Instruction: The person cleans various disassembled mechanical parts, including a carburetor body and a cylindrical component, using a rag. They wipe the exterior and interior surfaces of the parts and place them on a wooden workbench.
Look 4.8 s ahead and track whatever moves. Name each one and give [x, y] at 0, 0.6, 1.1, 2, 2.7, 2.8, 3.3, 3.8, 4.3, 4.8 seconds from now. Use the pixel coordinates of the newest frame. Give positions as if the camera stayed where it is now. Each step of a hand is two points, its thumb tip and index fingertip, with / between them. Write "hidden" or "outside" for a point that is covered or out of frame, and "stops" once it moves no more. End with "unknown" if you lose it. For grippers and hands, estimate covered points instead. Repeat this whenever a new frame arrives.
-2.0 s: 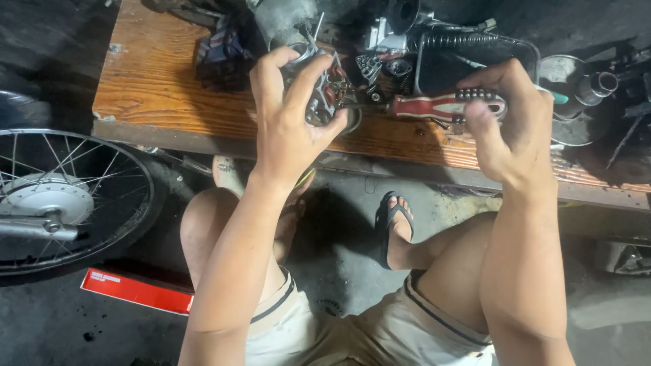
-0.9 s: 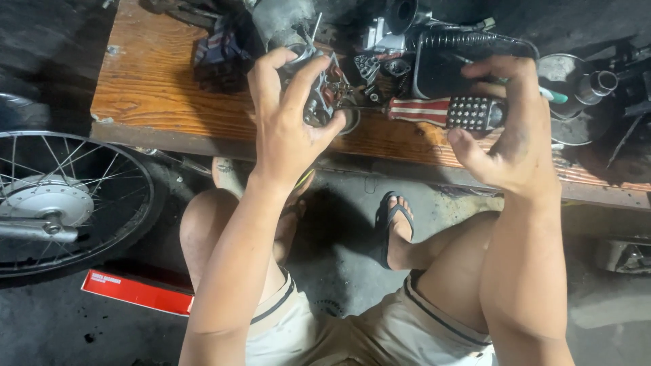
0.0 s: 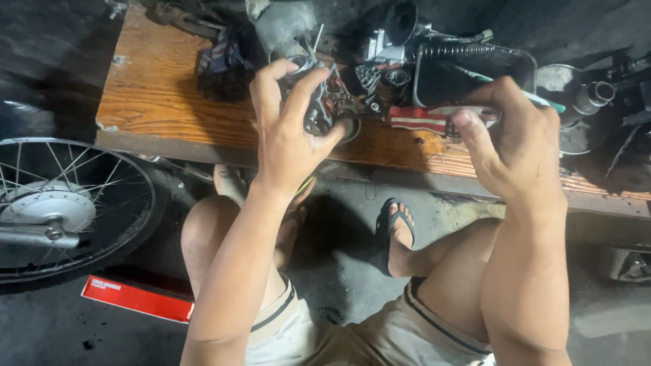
metal carburetor body: [318, 98] [318, 98] [318, 98] [305, 97] [300, 94] [300, 94] [301, 95] [308, 97] stops
red and white screwdriver: [435, 119] [435, 119] [433, 121] [442, 105] [427, 105] [425, 105] [425, 112] [426, 120] [424, 120] [429, 116]
left hand: [339, 122]/[327, 74] [340, 121]/[326, 74] [339, 120]/[326, 75] [328, 115]/[296, 71] [328, 114]/[291, 71] [327, 113]/[290, 69] [326, 117]/[292, 69] [328, 121]/[306, 74] [327, 119]/[304, 74] [333, 119]/[305, 73]
right hand: [460, 117]/[470, 104] [455, 127]/[467, 99] [450, 134]/[454, 103] [470, 107]/[467, 85] [456, 107]/[454, 83] [453, 110]/[452, 85] [455, 114]/[453, 88] [445, 132]/[453, 101] [441, 134]/[448, 102] [450, 119]/[453, 94]

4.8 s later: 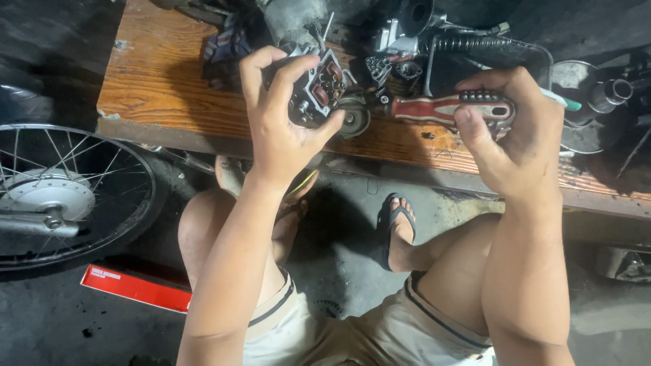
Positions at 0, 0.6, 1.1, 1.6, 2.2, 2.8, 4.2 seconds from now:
metal carburetor body: [318, 86] [319, 88] [316, 85] [321, 84] [317, 77] [322, 83] [292, 77]
red and white screwdriver: [439, 110] [436, 116] [460, 101] [493, 142] [494, 151] [492, 147] [513, 157]
left hand: [340, 111]/[314, 62] [338, 114]/[317, 64] [340, 102]/[306, 59] [336, 105]/[305, 56] [327, 94]/[289, 51] [338, 100]/[299, 57] [330, 100]/[280, 50]
right hand: [462, 113]/[466, 87] [446, 130]/[460, 97] [478, 112]/[489, 78] [511, 160]/[525, 136] [499, 173]/[513, 150] [497, 161]/[501, 140] [425, 63]/[422, 44]

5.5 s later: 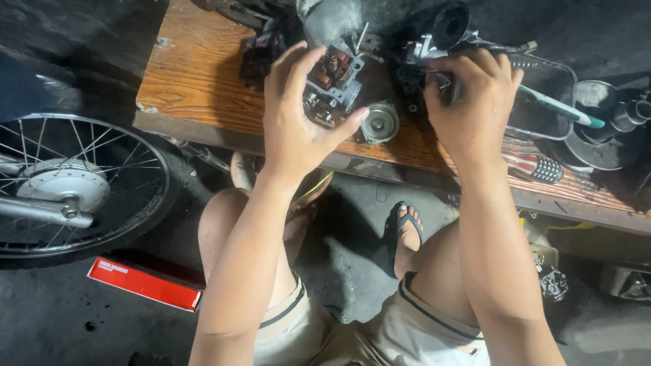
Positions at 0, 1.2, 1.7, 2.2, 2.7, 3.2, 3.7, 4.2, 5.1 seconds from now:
metal carburetor body: [330, 82] [320, 69] stops
grey rag: [331, 20] [331, 20] [319, 16] [400, 34] [517, 60] [480, 14] [445, 99] [468, 48] [487, 73]
black cylindrical slide with diaphragm and needle: [448, 23] [439, 26] [498, 44] [505, 58] [532, 79] [499, 83] [481, 63] [463, 73] [480, 56]
left hand: [364, 112]/[324, 52] [317, 45]/[300, 7] [299, 36]/outside outside [510, 77]/[538, 21] [489, 10]/[470, 14] [460, 72]/[477, 50] [438, 66]/[472, 66] [447, 96]/[457, 58]
right hand: [435, 81]/[434, 68] [439, 64]/[437, 40] [503, 52]/[519, 38] [512, 64]/[524, 49] [520, 73]/[529, 56] [492, 87]/[510, 57] [466, 83]/[482, 81] [436, 111]/[467, 51] [465, 97]/[491, 55]

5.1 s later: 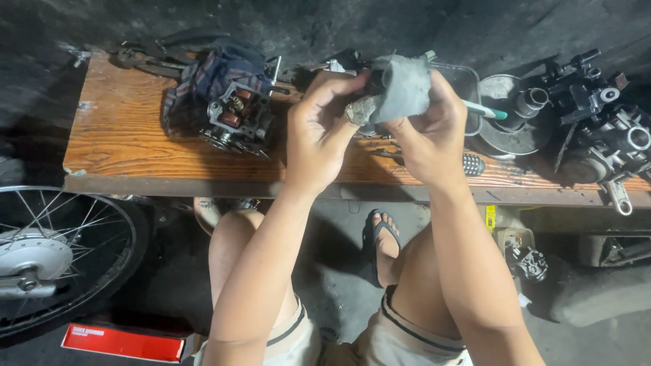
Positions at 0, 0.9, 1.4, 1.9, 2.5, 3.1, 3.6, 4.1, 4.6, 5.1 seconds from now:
grey rag: [400, 88] [398, 83] [422, 66] [399, 105] [426, 92] [410, 102] [413, 95] [418, 102] [452, 73] [434, 95]
black cylindrical slide with diaphragm and needle: [377, 81] [370, 81] [373, 94] [373, 95] [374, 97] [372, 102] [370, 106] [374, 97] [378, 87] [386, 87]
left hand: [368, 115]/[367, 82] [366, 105]/[366, 69] [381, 117]/[374, 79] [359, 119]/[371, 84] [379, 117]/[377, 81] [364, 117]/[375, 89] [378, 120]/[372, 87] [374, 120]/[381, 96] [377, 117]/[363, 82] [391, 141]/[365, 90]
right hand: [383, 113]/[396, 74] [384, 113]/[390, 84] [402, 96]/[414, 62] [387, 113]/[388, 94] [407, 119]/[410, 79] [397, 117]/[409, 87] [393, 122]/[397, 70] [400, 116]/[403, 100] [450, 94]/[443, 42] [414, 108]/[432, 73]

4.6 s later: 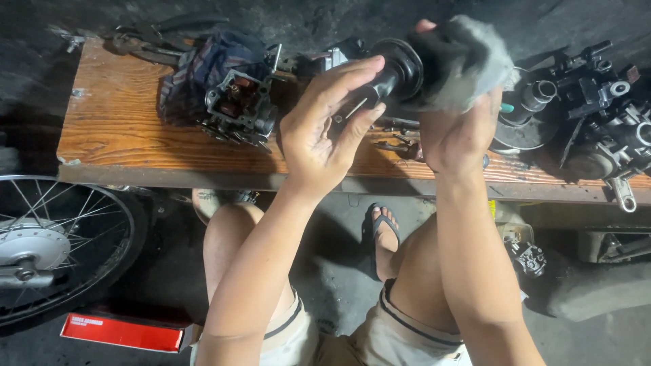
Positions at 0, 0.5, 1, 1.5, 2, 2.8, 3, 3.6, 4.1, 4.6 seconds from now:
grey rag: [468, 64] [446, 87] [432, 106] [432, 104] [426, 84] [425, 99] [405, 88] [412, 91] [422, 91] [414, 83]
black cylindrical slide with diaphragm and needle: [389, 77] [396, 78] [386, 91] [383, 102] [385, 86] [390, 74] [375, 62] [350, 71] [384, 74] [378, 82]
left hand: [386, 110]/[373, 72] [400, 136]/[375, 81] [385, 129]/[380, 100] [393, 139]/[368, 116] [378, 116]/[376, 102] [379, 111]/[378, 85] [375, 108]/[368, 85] [367, 106]/[349, 62] [382, 128]/[367, 58] [383, 118]/[384, 78]
right hand: [465, 86]/[460, 30] [425, 101]/[445, 63] [409, 116]/[435, 84] [413, 111]/[438, 80] [415, 89]/[455, 70] [414, 98]/[417, 81] [398, 106]/[402, 91] [406, 106]/[410, 92] [401, 108]/[420, 87] [417, 92]/[404, 82]

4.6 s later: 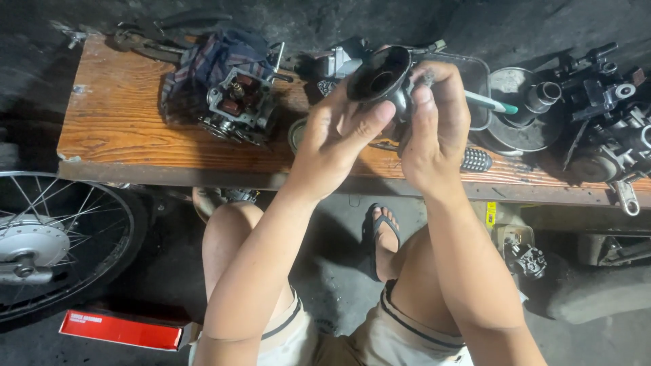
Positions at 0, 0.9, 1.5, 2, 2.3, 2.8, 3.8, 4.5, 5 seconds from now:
grey rag: [419, 83] [414, 103] [430, 68] [437, 74] [424, 94] [417, 93] [410, 118] [429, 81] [482, 66]
black cylindrical slide with diaphragm and needle: [382, 81] [369, 83] [378, 91] [370, 79] [392, 93] [382, 90] [386, 104] [372, 90] [400, 98]
left hand: [387, 117]/[389, 78] [378, 119]/[380, 91] [384, 125]/[393, 93] [379, 125]/[355, 65] [390, 125]/[388, 85] [393, 117]/[379, 70] [376, 143]/[372, 103] [381, 116]/[364, 78] [394, 131]/[376, 101]
right hand: [422, 92]/[409, 81] [385, 118]/[395, 93] [422, 84]/[424, 61] [461, 75]/[456, 44] [417, 104]/[433, 74] [402, 105]/[439, 90] [402, 124]/[398, 76] [393, 113]/[425, 68] [441, 78]/[465, 49]

